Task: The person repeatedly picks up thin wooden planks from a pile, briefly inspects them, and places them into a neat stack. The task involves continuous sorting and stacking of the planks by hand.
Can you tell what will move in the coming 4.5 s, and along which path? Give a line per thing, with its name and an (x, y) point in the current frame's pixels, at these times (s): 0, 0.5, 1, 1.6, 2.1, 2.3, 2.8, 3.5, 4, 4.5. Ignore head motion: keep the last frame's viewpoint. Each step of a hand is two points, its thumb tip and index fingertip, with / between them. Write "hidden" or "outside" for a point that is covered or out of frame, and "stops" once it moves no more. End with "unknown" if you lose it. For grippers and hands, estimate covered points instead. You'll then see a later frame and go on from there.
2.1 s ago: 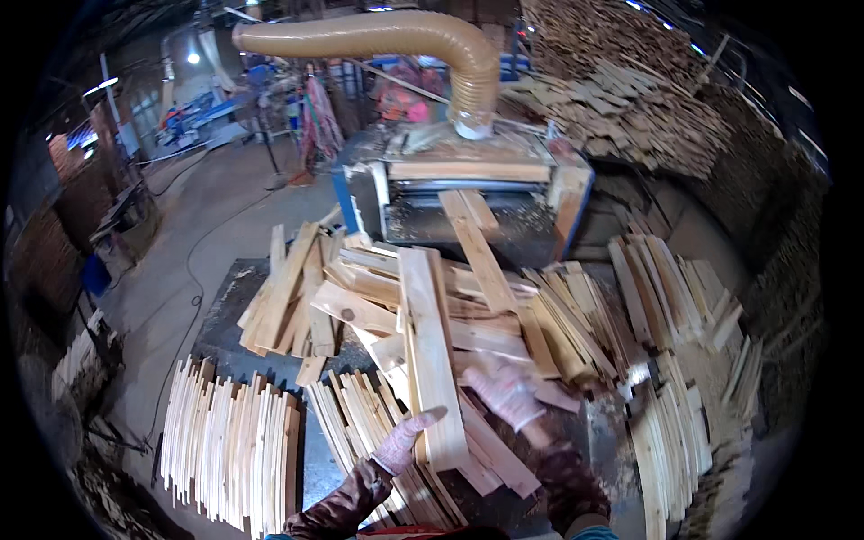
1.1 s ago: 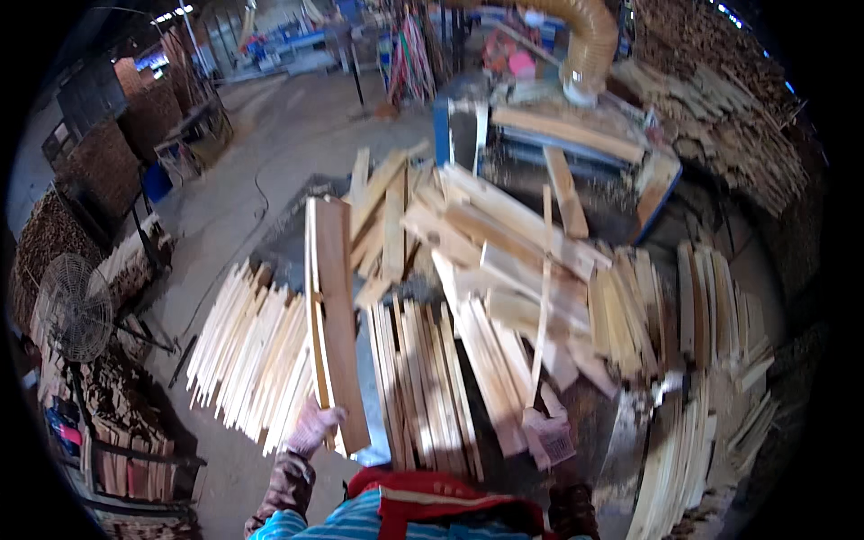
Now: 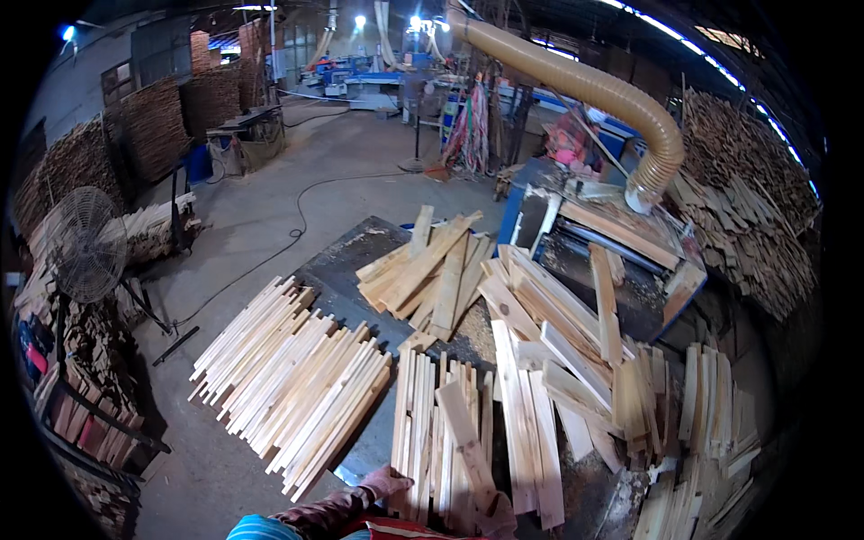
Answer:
small bunch of wooden planks: (409, 425) (408, 409) (394, 434) hidden hidden hidden hidden hidden hidden hidden
thin wooden plank: (466, 443) (484, 431) (471, 454) hidden hidden hidden hidden hidden hidden hidden
large bundle of wooden planks: (443, 439) (439, 435) (425, 457) (427, 509) (402, 509) (387, 539) outside hidden hidden hidden
left hand: (414, 483)/(396, 477) (417, 461)/(395, 455) (391, 463)/(379, 452) (368, 490)/(387, 501) (337, 520)/(362, 516) outside outside unknown
right hand: (472, 505)/(497, 492) (466, 495)/(488, 479) (448, 491)/(465, 487) outside outside/(451, 528) outside/(458, 536) outside unknown

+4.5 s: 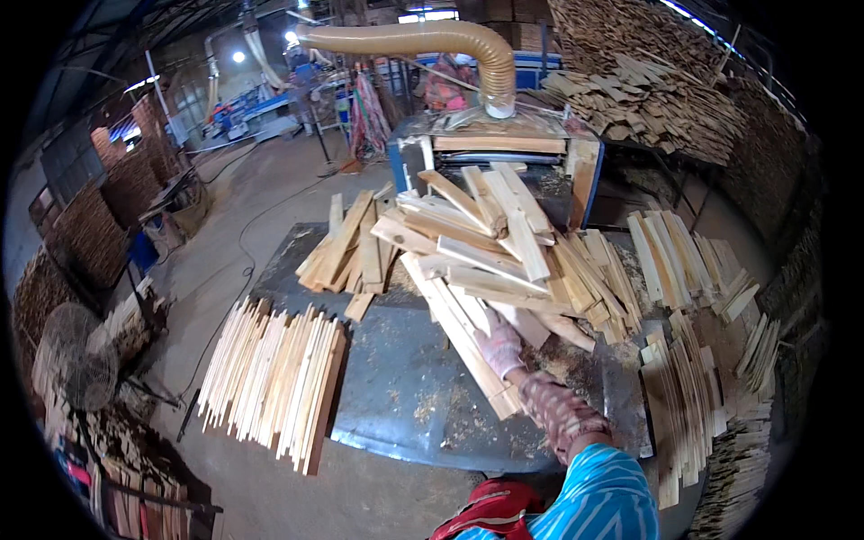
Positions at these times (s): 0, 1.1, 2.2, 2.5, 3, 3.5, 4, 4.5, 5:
pale wooden plank: (466, 324) (420, 243) (324, 389) (325, 380) hidden hidden hidden hidden hidden
pale plank with dark knot: (517, 223) (517, 223) (499, 265) (461, 281) (349, 265) hidden hidden hidden hidden
tan wooden plank: hidden hidden (484, 207) (484, 207) (484, 207) (484, 207) (484, 207) (491, 216) (444, 257)
long pale wooden plank: hidden hidden (509, 202) (509, 202) (509, 202) (509, 202) (513, 208) (515, 220) (499, 234)
light wooden plank: hidden hidden hidden hidden hidden hidden hidden (520, 309) (476, 257)
left hand: outside (433, 269)/(443, 259) (303, 430)/(295, 429) (349, 383)/(333, 376) (333, 259)/(341, 258) (419, 278)/(428, 278) (491, 270)/(485, 266) (509, 261)/(508, 264) (444, 311)/(457, 312)
right hand: (474, 332)/(489, 307) (486, 246)/(505, 238) (504, 336)/(526, 311) (487, 346)/(506, 312) (540, 309)/(563, 276) (548, 305)/(556, 284) (518, 275)/(539, 254) (515, 304)/(521, 306) (506, 336)/(508, 320)

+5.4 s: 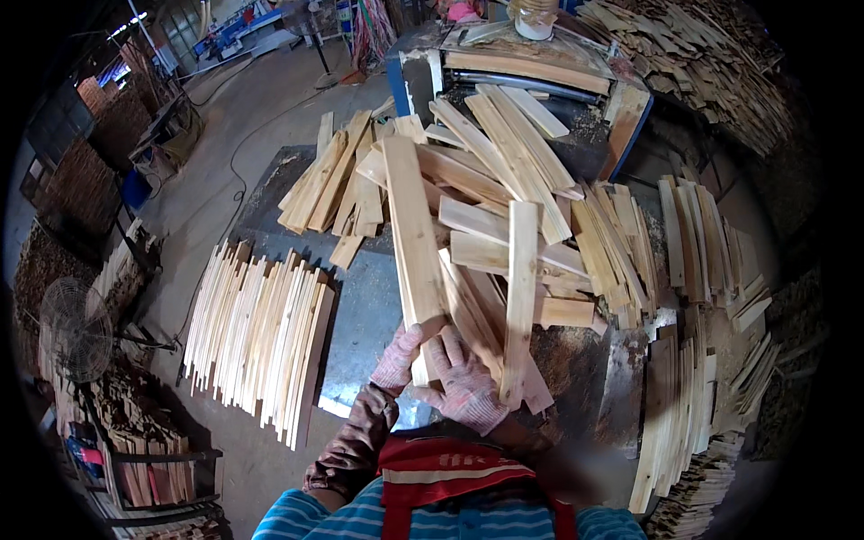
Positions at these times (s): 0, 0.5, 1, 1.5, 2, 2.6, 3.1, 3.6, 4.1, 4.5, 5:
tan wooden plank: (414, 243) (349, 308) (394, 354) (391, 321) stops
long pale wooden plank: (521, 300) (534, 324) (541, 332) (477, 280) (380, 337) (373, 326) stops
light wooden plank: (417, 290) (347, 319) (392, 360) (398, 348) hidden hidden hidden hidden hidden hidden hidden
whitish wooden plank: hidden hidden (541, 142) (541, 142) (521, 148) (476, 236) (403, 265) (350, 294) (309, 359) (297, 353) hidden
straight-grained wooden plank: hidden hidden hidden (500, 162) (500, 162) (500, 162) (503, 164) (494, 270) (456, 269) (332, 316) (312, 360)
thin wooden plank: hidden hidden hidden hidden hidden hidden (518, 166) (518, 166) (518, 166) (518, 166) (493, 183)
left hand: (415, 328)/(439, 316) (370, 384)/(369, 363) (401, 377)/(380, 359) (478, 341)/(477, 324) (404, 364)/(374, 355) (474, 307)/(472, 288) (418, 319)/(431, 313) (362, 346)/(365, 342) (322, 384)/(296, 364) (360, 325)/(373, 325) (308, 391)/(295, 375)
right hand: (429, 378)/(437, 335) (513, 393)/(548, 372) (524, 386)/(515, 365) (494, 351)/(492, 342) (529, 228)/(545, 221) (488, 347)/(483, 333) (502, 242)/(526, 216) (475, 384)/(523, 341) (474, 389)/(499, 347) (420, 381)/(417, 350) (500, 275)/(531, 248)

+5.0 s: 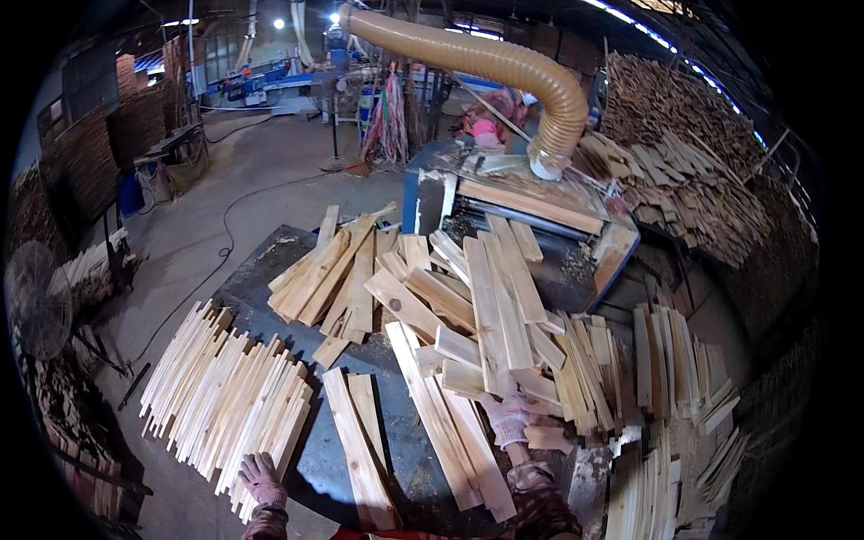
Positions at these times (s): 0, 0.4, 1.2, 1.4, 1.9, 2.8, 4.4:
thin wooden plank: (486, 315) (466, 377) (445, 381) (451, 394) (395, 409) (362, 452) hidden
knotted pale wooden plank: (506, 300) (506, 300) (489, 366) (484, 377) (419, 407) (370, 448) (343, 360)
tan wooden plank: hidden hidden (517, 297) (517, 297) (507, 297) (413, 421) (408, 443)
left hand: (271, 471)/(260, 453) (422, 438)/(418, 419) (443, 421)/(454, 416) (454, 436)/(470, 427) (396, 469)/(403, 454) (382, 480)/(392, 475) (355, 430)/(327, 406)
right hand: (481, 399)/(512, 377) (418, 476)/(462, 443) (457, 448)/(486, 423) (463, 474)/(473, 449) (494, 358)/(519, 347) (425, 523)/(428, 496) (446, 515)/(450, 513)

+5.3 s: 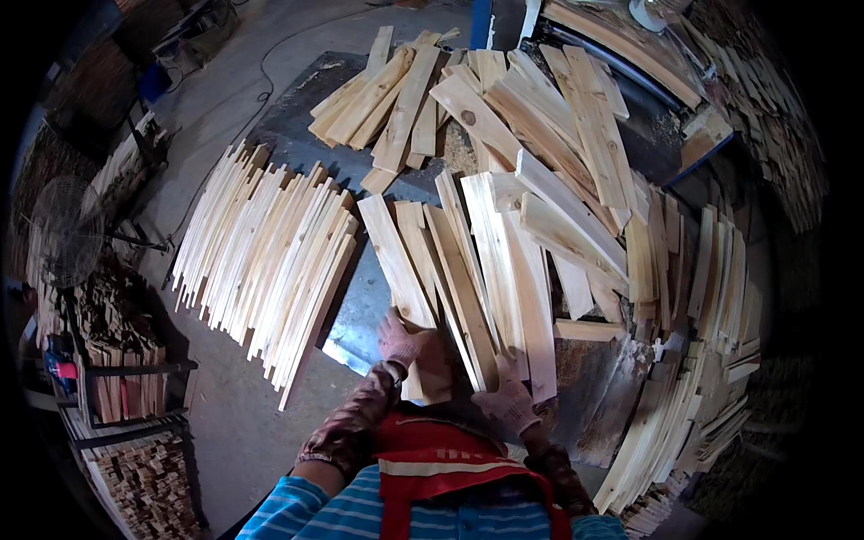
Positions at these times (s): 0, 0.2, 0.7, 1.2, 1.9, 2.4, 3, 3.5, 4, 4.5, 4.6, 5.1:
tan wooden plank: (427, 290) (417, 267) (423, 286) (420, 296) hidden hidden hidden hidden hidden hidden hidden hidden
long pale wooden plank: (398, 277) (394, 272) (413, 285) (410, 295) hidden hidden hidden hidden hidden hidden hidden hidden
tan wooden plank: (460, 297) (441, 273) (437, 285) (435, 302) hidden hidden hidden hidden hidden hidden hidden hidden
pale wooden plank: (466, 250) (466, 250) (466, 250) (457, 278) (409, 241) (410, 262) (388, 290) (389, 276) (358, 299) (336, 290) (336, 290) hidden
wide knotty wooden plank: hidden hidden (591, 152) (591, 152) (579, 138) (575, 219) (570, 263) (505, 290) (462, 283) (440, 279) (410, 273) (340, 281)
left hand: (428, 333)/(392, 310) (426, 323)/(405, 311) (418, 344)/(415, 341) (417, 326)/(406, 313) (380, 246)/(433, 251) (408, 277)/(413, 267) (382, 299)/(383, 282) (383, 305)/(381, 280) (361, 318)/(364, 305) (375, 293)/(360, 275) (406, 276)/(415, 269) (322, 315)/(311, 293)
right hand: (474, 395)/(499, 354) (441, 377)/(468, 341) (421, 378)/(438, 365) (470, 388)/(477, 365) (563, 219)/(590, 197) (576, 348)/(588, 327) (544, 346)/(567, 335) (526, 389)/(558, 365) (493, 337)/(466, 338) (465, 339)/(437, 340) (427, 339)/(420, 342) (483, 355)/(490, 361)

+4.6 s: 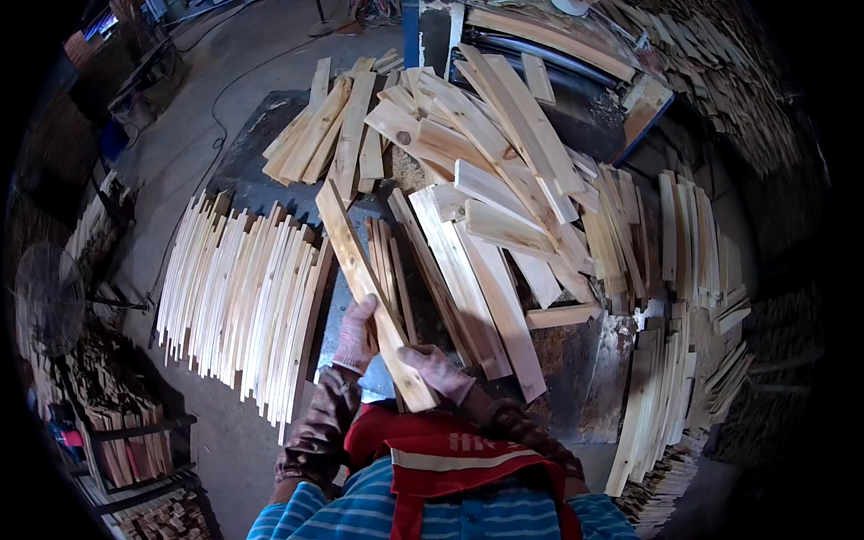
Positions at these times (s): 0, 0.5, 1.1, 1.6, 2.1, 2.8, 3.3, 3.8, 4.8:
wide knotty wooden plank: (373, 294) (313, 315) (323, 343) stops
yellowish wooden plank: (429, 277) (424, 277) (405, 292) (358, 293) (333, 288) hidden hidden hidden hidden
pale streaked wooden plank: (452, 277) (452, 277) (446, 274) (435, 285) (420, 284) (368, 280) (355, 306) (361, 275) (352, 281)
whitish wooden plank: hidden hidden (449, 278) (442, 287) (426, 285) (374, 256) (378, 247) (414, 242) (399, 251)
left hand: (371, 298)/(379, 290) (302, 350)/(288, 330) (414, 323)/(414, 306) (340, 321)/(363, 315) (358, 349)/(320, 328) (367, 312)/(376, 298) (342, 297)/(374, 287) (366, 306)/(361, 274) (346, 299)/(348, 280)
right hand: (401, 354)/(397, 357) (462, 359)/(470, 364) (446, 376)/(460, 349) (457, 369)/(449, 363) (450, 368)/(442, 359) (404, 357)/(405, 338) (425, 362)/(418, 340) (447, 344)/(444, 321) (439, 361)/(437, 334)

